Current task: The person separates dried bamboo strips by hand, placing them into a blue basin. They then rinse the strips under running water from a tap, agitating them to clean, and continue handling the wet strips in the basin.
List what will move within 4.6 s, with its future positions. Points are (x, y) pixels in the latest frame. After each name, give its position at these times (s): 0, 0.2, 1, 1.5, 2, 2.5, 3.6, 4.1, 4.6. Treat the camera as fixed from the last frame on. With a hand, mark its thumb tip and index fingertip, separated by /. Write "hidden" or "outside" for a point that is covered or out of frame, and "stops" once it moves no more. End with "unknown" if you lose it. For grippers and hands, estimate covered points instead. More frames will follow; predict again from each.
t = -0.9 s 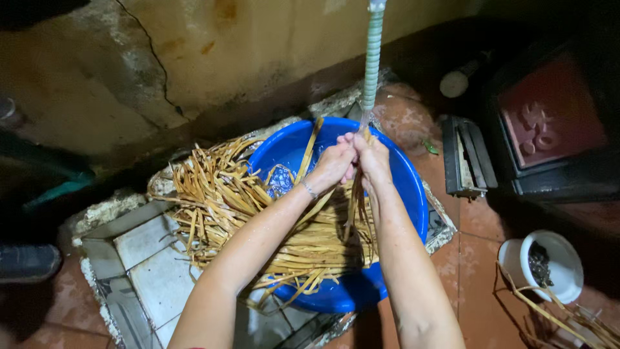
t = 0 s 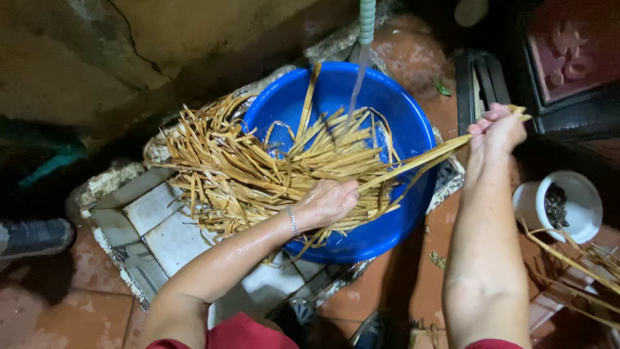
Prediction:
small bunch of dried bamboo strips: (426, 158) (426, 188) (452, 215) (363, 177) (347, 150) (421, 153) (458, 184) (362, 154) (351, 151)
left hand: (355, 196)/(350, 197) (340, 219)/(334, 218) (332, 196)/(328, 193) (342, 132)/(343, 133) (353, 115)/(354, 129) (346, 187)/(344, 192) (335, 178)/(335, 177) (347, 94)/(350, 108) (354, 125)/(353, 136)
right hand: (506, 110)/(501, 114) (540, 140)/(532, 141) (522, 152)/(508, 158) (363, 115)/(360, 117) (365, 89)/(365, 87) (501, 96)/(499, 96) (502, 111)/(499, 117) (356, 74)/(350, 82) (387, 79)/(385, 82)

